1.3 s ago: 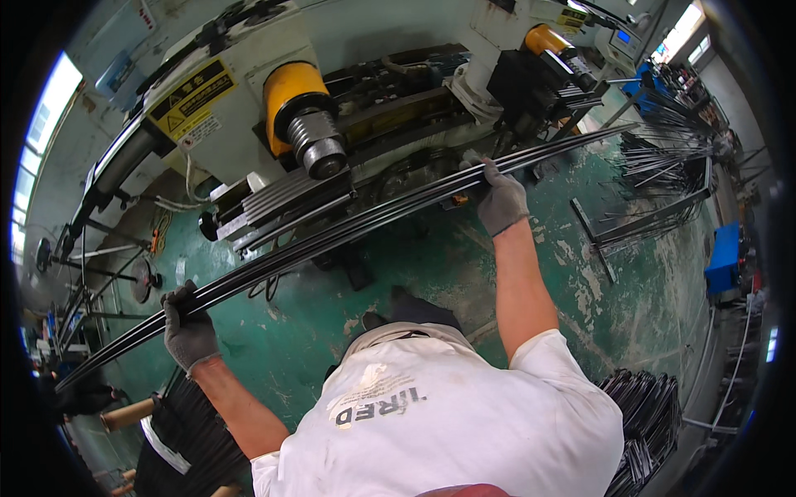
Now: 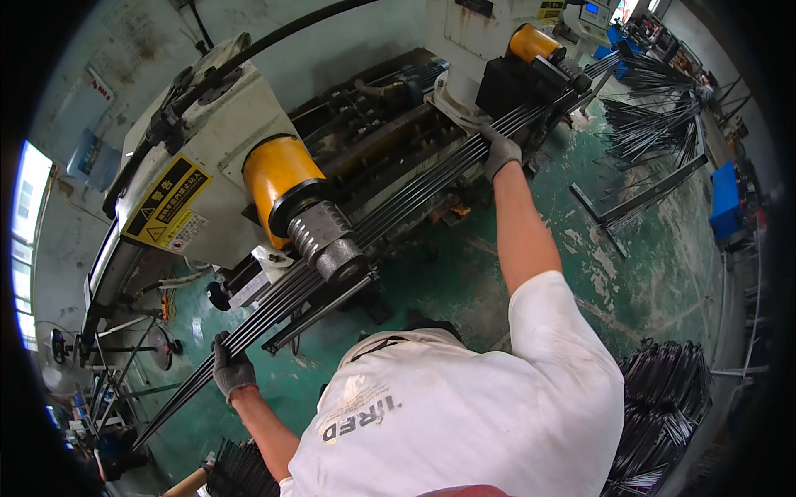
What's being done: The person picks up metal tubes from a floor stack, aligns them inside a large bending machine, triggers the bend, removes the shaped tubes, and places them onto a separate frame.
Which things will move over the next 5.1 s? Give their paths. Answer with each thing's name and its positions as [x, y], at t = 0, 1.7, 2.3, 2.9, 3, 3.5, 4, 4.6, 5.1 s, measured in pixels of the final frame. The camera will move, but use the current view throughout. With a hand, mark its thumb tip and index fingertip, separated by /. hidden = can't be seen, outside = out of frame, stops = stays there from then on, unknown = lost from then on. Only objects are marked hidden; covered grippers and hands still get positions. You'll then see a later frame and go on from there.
bundle of black metal tubes: [404, 205] [420, 176] [464, 148] [476, 151] [486, 143] [541, 111] [563, 100] [448, 166] [448, 166]
left hand: [214, 342]/[215, 334] [401, 332]/[397, 326] [524, 230]/[519, 225] [499, 193]/[489, 193] [502, 199]/[492, 200] [549, 202]/[541, 206] [551, 194]/[543, 197] [559, 224]/[551, 230] [507, 279]/[500, 284]
right hand: [490, 127]/[491, 131] [510, 113]/[506, 117] [594, 122]/[591, 126] [584, 69]/[582, 72] [584, 72]/[582, 73] [596, 66]/[594, 69] [602, 64]/[600, 67] [617, 88]/[608, 94] [581, 229]/[578, 224]

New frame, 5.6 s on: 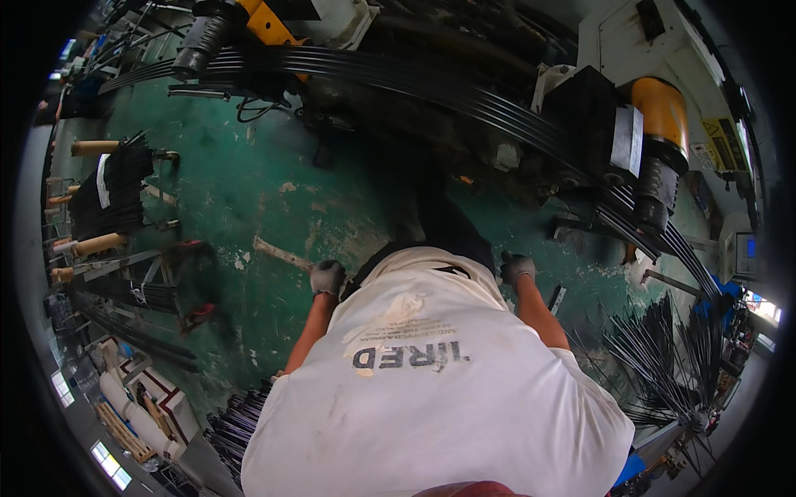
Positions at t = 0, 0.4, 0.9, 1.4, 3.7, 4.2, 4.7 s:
bundle of black metal tubes: [442, 94] [442, 94] [442, 94] [442, 94] [411, 68] [415, 64] [417, 72]
left hand: [338, 262]/[341, 262] [336, 222]/[340, 226] [341, 188]/[338, 199] [247, 163]/[251, 162] unknown
right hand: [502, 257]/[505, 266] [485, 236]/[493, 239] [478, 237]/[483, 230] [434, 215]/[431, 220] [496, 70]/[478, 61] [490, 63]/[472, 56] [487, 75]/[468, 66]

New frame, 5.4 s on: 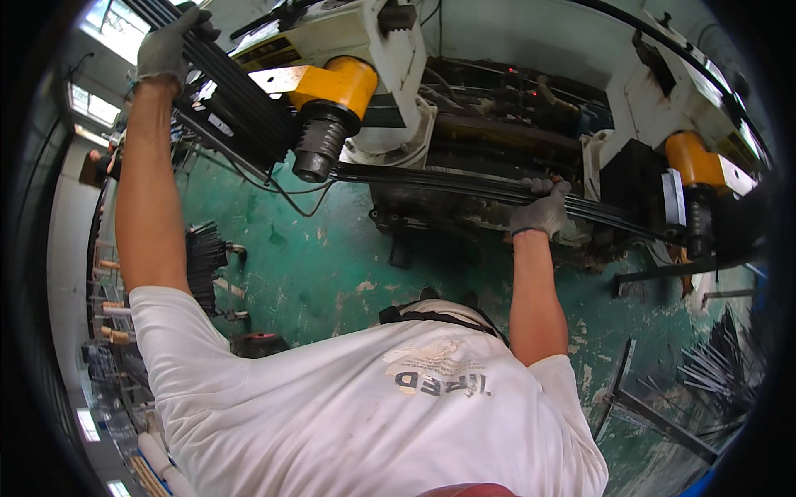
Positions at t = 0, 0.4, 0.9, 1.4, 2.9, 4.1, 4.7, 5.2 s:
bundle of black metal tubes: [485, 188] [485, 189] [505, 226] [548, 393] [663, 457] hidden hidden hidden
left hand: [195, 10]/[201, 11] [189, 17]/[192, 16] [148, 57]/[161, 43] [180, 133]/[194, 112] [637, 413]/[636, 418] unknown
right hand: [566, 181]/[555, 182] [565, 182]/[554, 183] [564, 205]/[547, 205] [591, 370]/[580, 364] unknown

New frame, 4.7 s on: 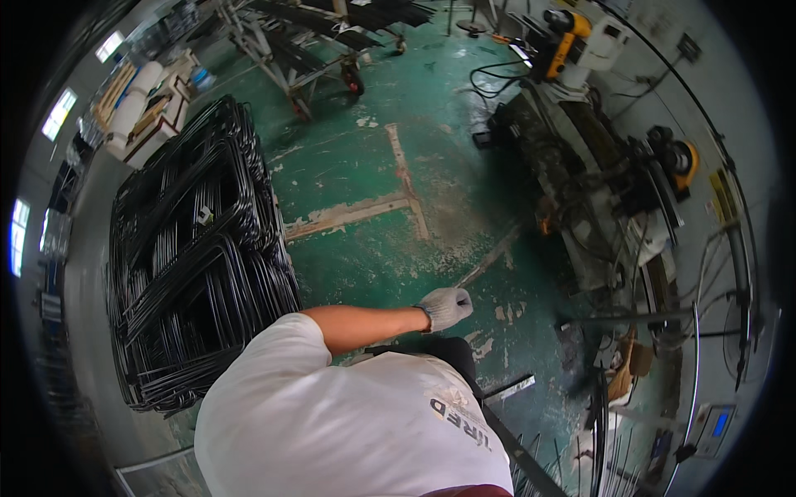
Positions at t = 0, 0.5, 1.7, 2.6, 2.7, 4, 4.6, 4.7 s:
bundle of black metal tubes: hidden hidden [283, 43] [336, 94] [337, 96] [491, 53] [543, 59] [554, 67]
left hand: [470, 309]/[466, 306] [373, 188]/[375, 193] [269, 115]/[271, 120] [324, 69]/[329, 72] [325, 68]/[329, 71] outside outside [500, 3]/[506, 6]
right hand: [485, 396]/[487, 397] [496, 225]/[501, 226] [304, 72]/[314, 72] [399, 145]/[405, 144] [391, 139]/[396, 138] [560, 125]/[564, 123] [599, 103]/[600, 106] [612, 112]/[612, 114]

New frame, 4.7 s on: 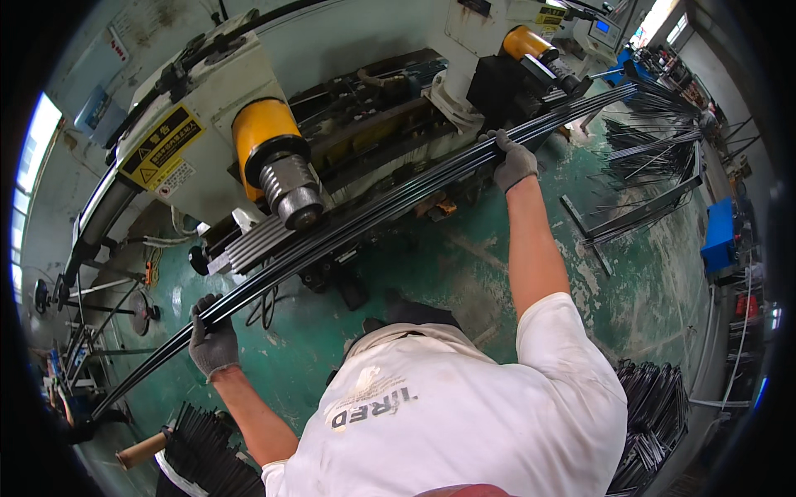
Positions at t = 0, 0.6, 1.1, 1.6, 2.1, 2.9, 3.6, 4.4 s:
bundle of black metal tubes: [379, 210] [407, 160] [409, 164] [387, 177] [384, 179] [398, 178] [385, 186] [207, 277]
left hand: [193, 319]/[194, 305] [177, 287]/[180, 277] [167, 299]/[171, 291] [178, 291]/[184, 280] [196, 280]/[198, 274] [200, 285]/[203, 275] [136, 381]/[146, 373] [102, 384]/[107, 379]
right hand: [503, 132]/[497, 131] [502, 105]/[498, 106] [496, 103]/[495, 104] [468, 119]/[467, 121] [465, 118]/[457, 118] [499, 108]/[492, 111] [379, 194]/[381, 196] [283, 275]/[292, 277]

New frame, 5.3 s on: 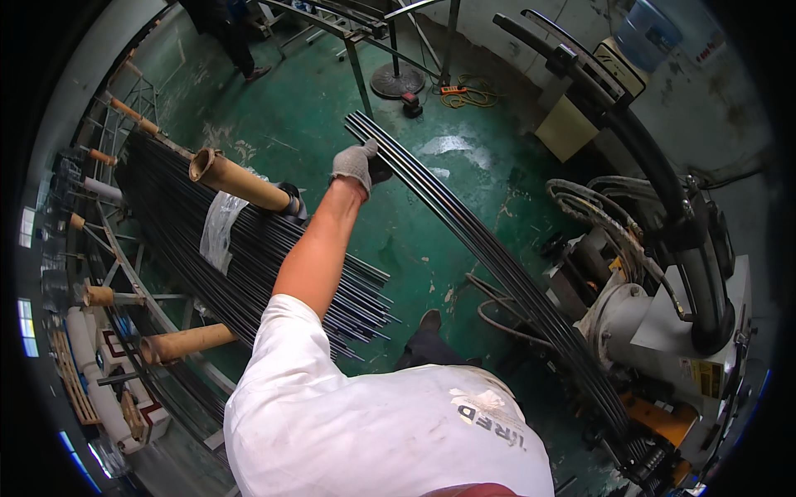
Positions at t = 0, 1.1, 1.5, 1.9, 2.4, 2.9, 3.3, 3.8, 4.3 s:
bundle of black metal tubes: [622, 429] [626, 432] [626, 432] [626, 432] [626, 432] [626, 432] [626, 432] [626, 432] [647, 435]
left hand: [372, 140]/[375, 145] [430, 291]/[430, 302] [489, 344]/[486, 342] [536, 425]/[532, 423] [553, 399]/[549, 399] [556, 433]/[550, 429] [572, 433]/[567, 430] [542, 433]/[541, 429] [585, 444]/[584, 439]
right hand: [561, 398]/[555, 398] [522, 435]/[519, 436] [513, 458]/[510, 457] [537, 472]/[533, 471] [532, 488]/[526, 489] [591, 462]/[586, 464] [570, 479]/[565, 481] [600, 481]/[595, 479] [661, 473]/[663, 471]

